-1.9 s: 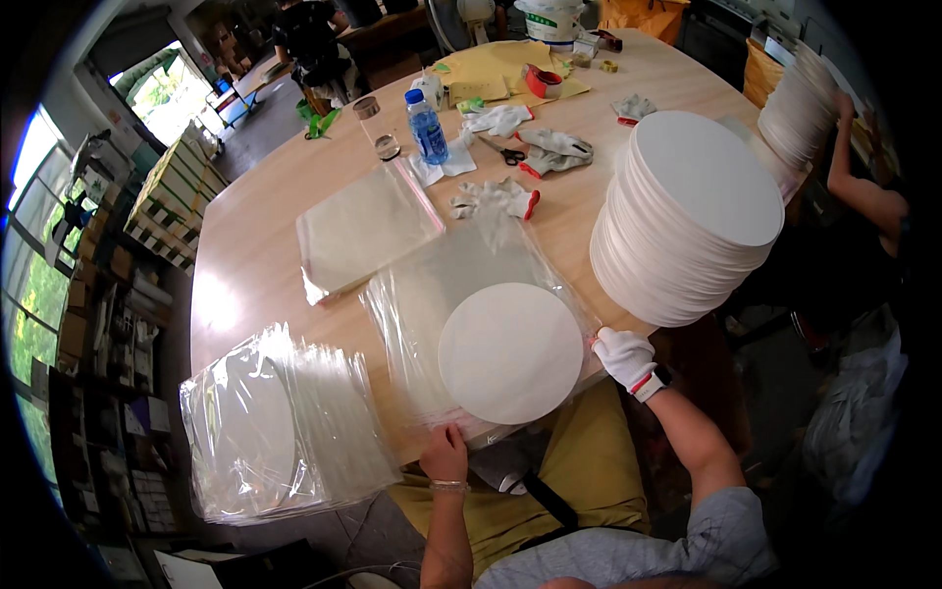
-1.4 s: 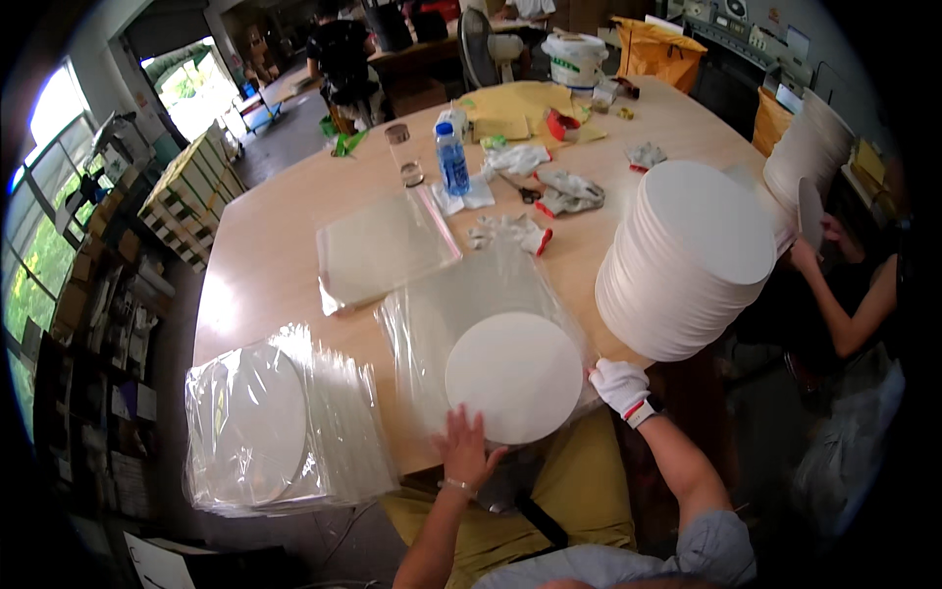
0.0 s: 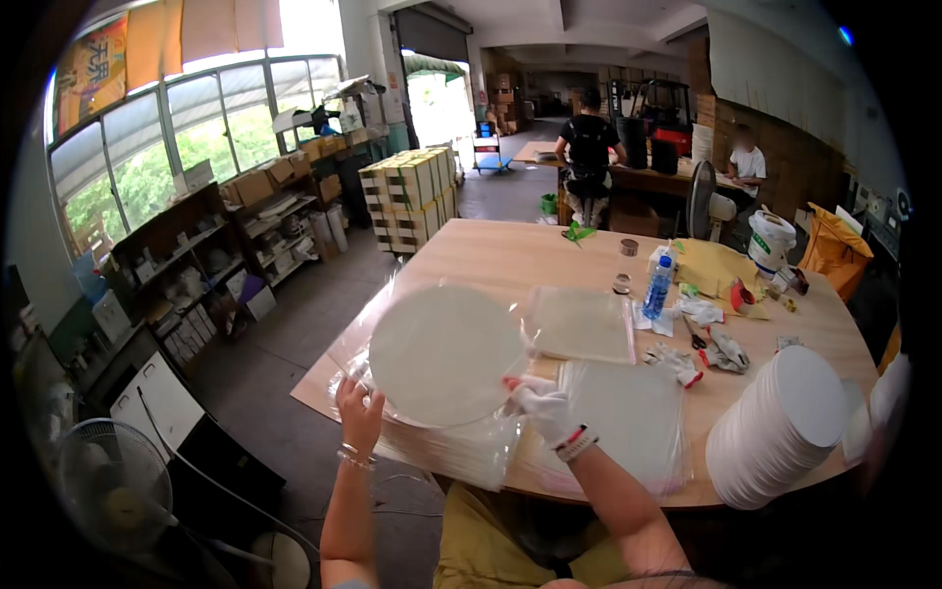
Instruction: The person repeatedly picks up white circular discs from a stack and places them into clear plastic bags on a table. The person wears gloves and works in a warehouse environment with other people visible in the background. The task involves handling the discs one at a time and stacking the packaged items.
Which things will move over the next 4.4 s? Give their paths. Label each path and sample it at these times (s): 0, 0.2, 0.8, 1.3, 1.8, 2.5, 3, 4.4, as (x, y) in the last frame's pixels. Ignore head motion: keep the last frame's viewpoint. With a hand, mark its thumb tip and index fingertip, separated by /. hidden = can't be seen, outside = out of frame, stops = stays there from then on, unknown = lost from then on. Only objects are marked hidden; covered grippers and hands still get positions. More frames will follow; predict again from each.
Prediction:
white disc in clear plastic bag: (446, 355) (434, 369) (443, 366) (453, 366) stops
white circular disc: (811, 395) (811, 395) (811, 395) (811, 395) (811, 395) (752, 374) (624, 436) (647, 471)
left hand: (389, 405)/(385, 403) (359, 392)/(326, 372) (434, 386)/(436, 367) (464, 446)/(466, 424) (512, 496)/(521, 479) (621, 448)/(613, 401) (582, 441)/(572, 424) (597, 464)/(604, 460)
right hand: (529, 395)/(521, 391) (492, 385)/(490, 398) (749, 464)/(750, 459) (841, 449)/(834, 459) (840, 436)/(836, 445) (807, 412)/(817, 395) (675, 457)/(680, 441) (650, 526)/(658, 514)

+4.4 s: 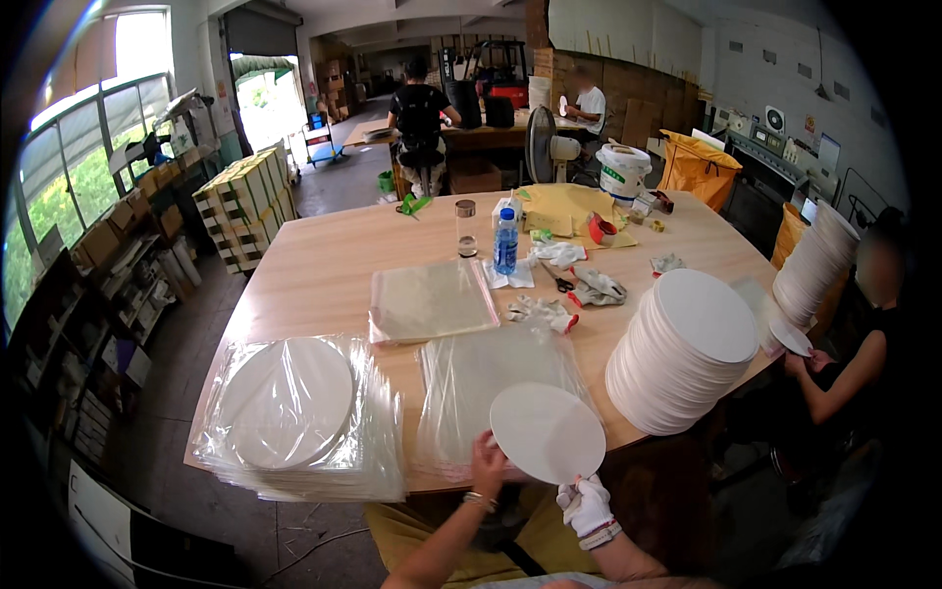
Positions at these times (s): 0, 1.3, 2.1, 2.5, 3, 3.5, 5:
white circular disc: (548, 433) (533, 413) (526, 416) (526, 416) (526, 422) stops
clear plastic bag: (497, 401) (510, 403) (505, 408) (505, 405) (513, 404) stops
left hand: (493, 441)/(499, 435) (480, 496)/(495, 504) (462, 513)/(484, 515) (452, 508)/(469, 515) (471, 503)/(474, 500) (454, 480)/(451, 490) (496, 466)/(501, 476)
right hand: (577, 482)/(581, 469) (600, 446)/(600, 446) (741, 459)/(738, 464) (604, 472)/(607, 461) (603, 466)/(603, 463) (593, 444)/(601, 448) (613, 436)/(612, 449)

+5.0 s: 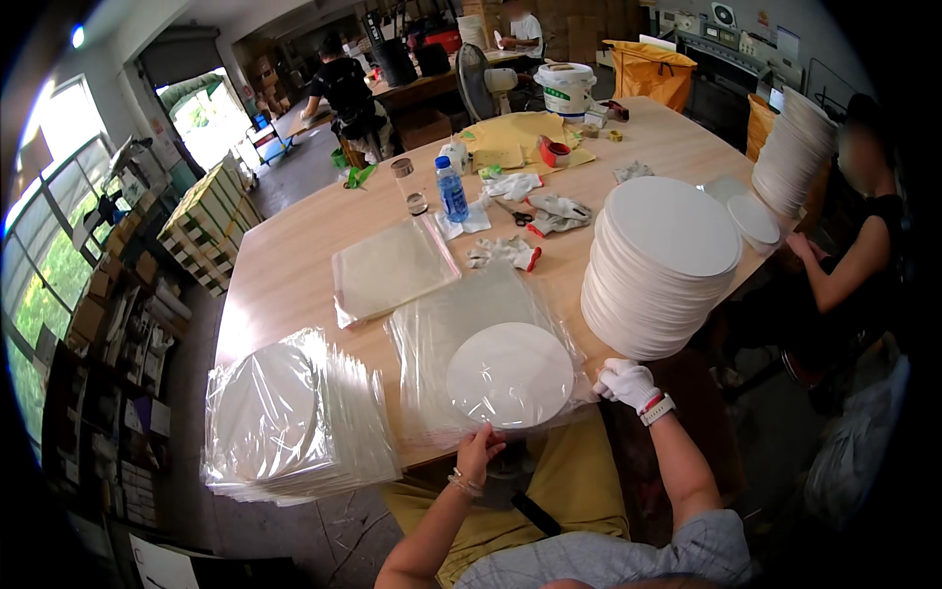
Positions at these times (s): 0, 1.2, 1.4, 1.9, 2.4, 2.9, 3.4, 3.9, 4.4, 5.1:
white circular disc: (509, 375) (493, 348) (484, 338) (267, 411) stops
clear plastic bag: (493, 361) (491, 356) (484, 345) (273, 411) stops
clear plastic bag: hidden hidden hidden (481, 348) (481, 348) (481, 348) (475, 346) (504, 339) (494, 339) (494, 339)
left hand: (484, 423)/(492, 433) (456, 396)/(465, 392) (447, 388)/(443, 381) (245, 464)/(194, 467) (264, 441)/(233, 416) (411, 331)/(403, 308) (407, 332)/(405, 328) (496, 362)/(489, 350) (497, 395)/(495, 374) (615, 260)/(636, 247)
right hand: (600, 369)/(602, 383) (543, 328)/(541, 333) (557, 344)/(547, 337) (317, 416)/(314, 416) (532, 416)/(510, 428) (707, 309)/(712, 314) (728, 252)/(730, 257) (738, 259)/(737, 266) (738, 264)/(735, 267) (730, 270)/(723, 269)

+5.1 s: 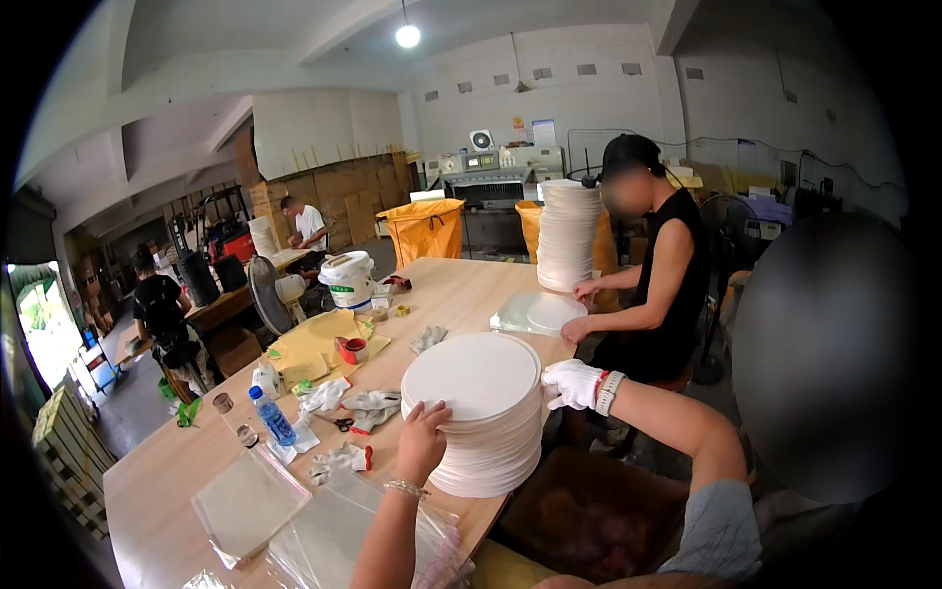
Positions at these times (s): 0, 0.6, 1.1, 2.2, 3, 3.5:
white circular disc: (471, 375) (474, 369) (391, 519) (456, 530) (429, 569) (408, 560)
clear plastic bag: (353, 537) (353, 537) (353, 537) (341, 564) (345, 557) (351, 559)
left hand: (434, 431)/(447, 410) (439, 435)/(449, 406) (348, 571)/(313, 547) outside outside (415, 584)/(405, 577)
right hand: (542, 378)/(536, 381) (523, 353)/(516, 350) (458, 484)/(456, 480) (520, 501)/(502, 498) (485, 558)/(477, 560) (468, 567)/(464, 562)

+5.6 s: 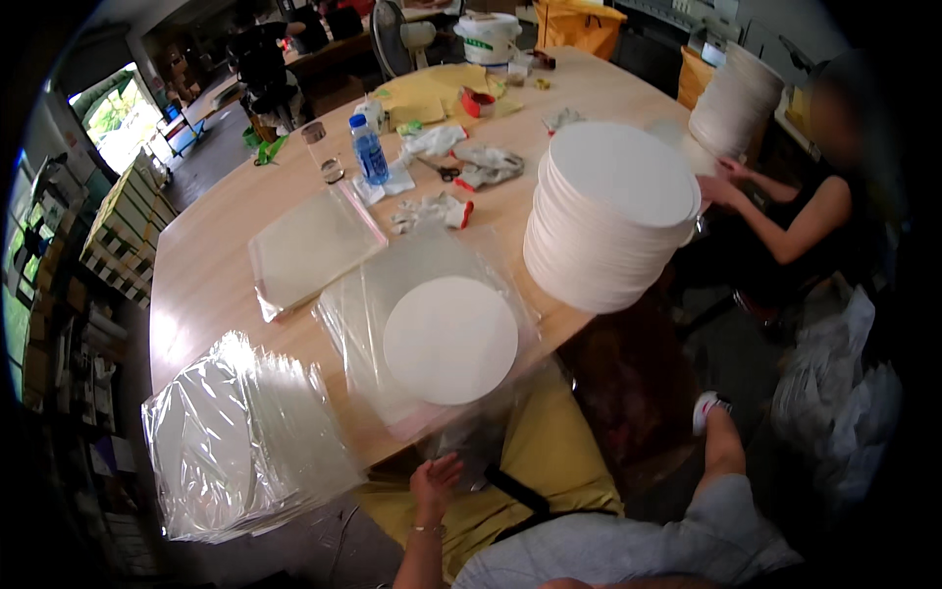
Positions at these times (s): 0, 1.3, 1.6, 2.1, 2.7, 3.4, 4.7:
white circular disc: (450, 340) (444, 348) (443, 349) (442, 349) (444, 356) (448, 363) (430, 334)
left hand: (427, 464)/(447, 459) (427, 462)/(428, 462) (427, 463)/(427, 462) (429, 460)/(429, 451) (418, 446)/(424, 448) (407, 433)/(406, 440) (397, 397)/(401, 377)
right hand: (700, 401)/(700, 396) (552, 374)/(551, 371) (550, 372)/(552, 370) (551, 372)/(550, 371) (548, 352)/(549, 353) (528, 345)/(540, 347) (512, 331)/(501, 326)

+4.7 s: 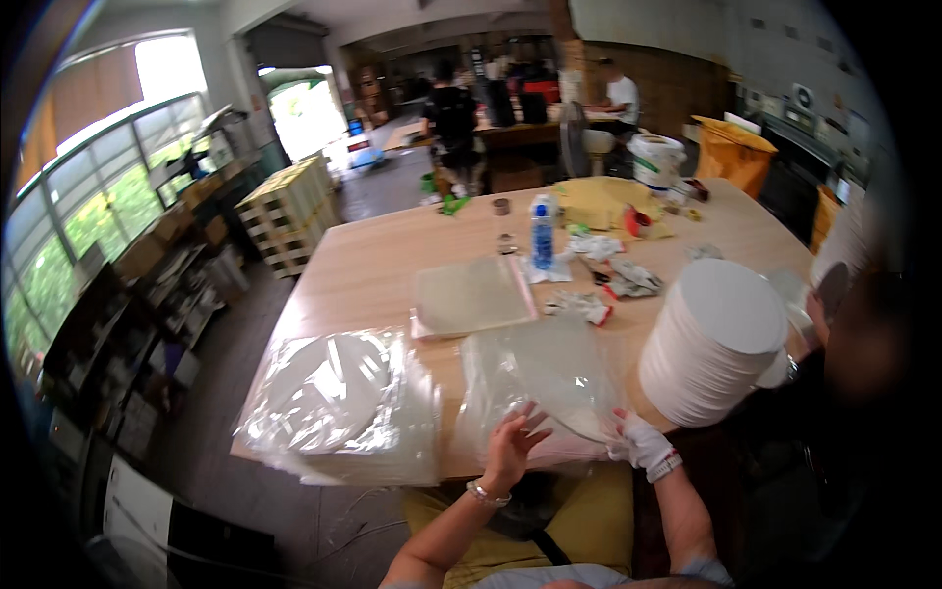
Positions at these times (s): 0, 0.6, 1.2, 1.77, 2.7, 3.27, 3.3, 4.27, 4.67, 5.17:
white circular disc: (556, 395) (328, 388) (314, 398) (325, 396) stops
clear plastic bag: (545, 392) (328, 393) (326, 400) stops
left hand: (517, 421)/(526, 409) (255, 433)/(235, 422) (318, 430)/(304, 406) (550, 461)/(544, 432) (566, 479)/(558, 453) (235, 560)/(235, 556) (217, 559)/(216, 557) (137, 558)/(131, 554) (131, 540)/(128, 537) (457, 526)/(457, 518)
right hand: (618, 420)/(611, 414) (391, 401)/(389, 402) (592, 419)/(585, 414) (725, 397)/(720, 397) (620, 376)/(616, 372) (389, 484)/(384, 482) (369, 492)/(364, 491) (293, 507)/(297, 507) (678, 377)/(682, 377) (693, 454)/(687, 445)

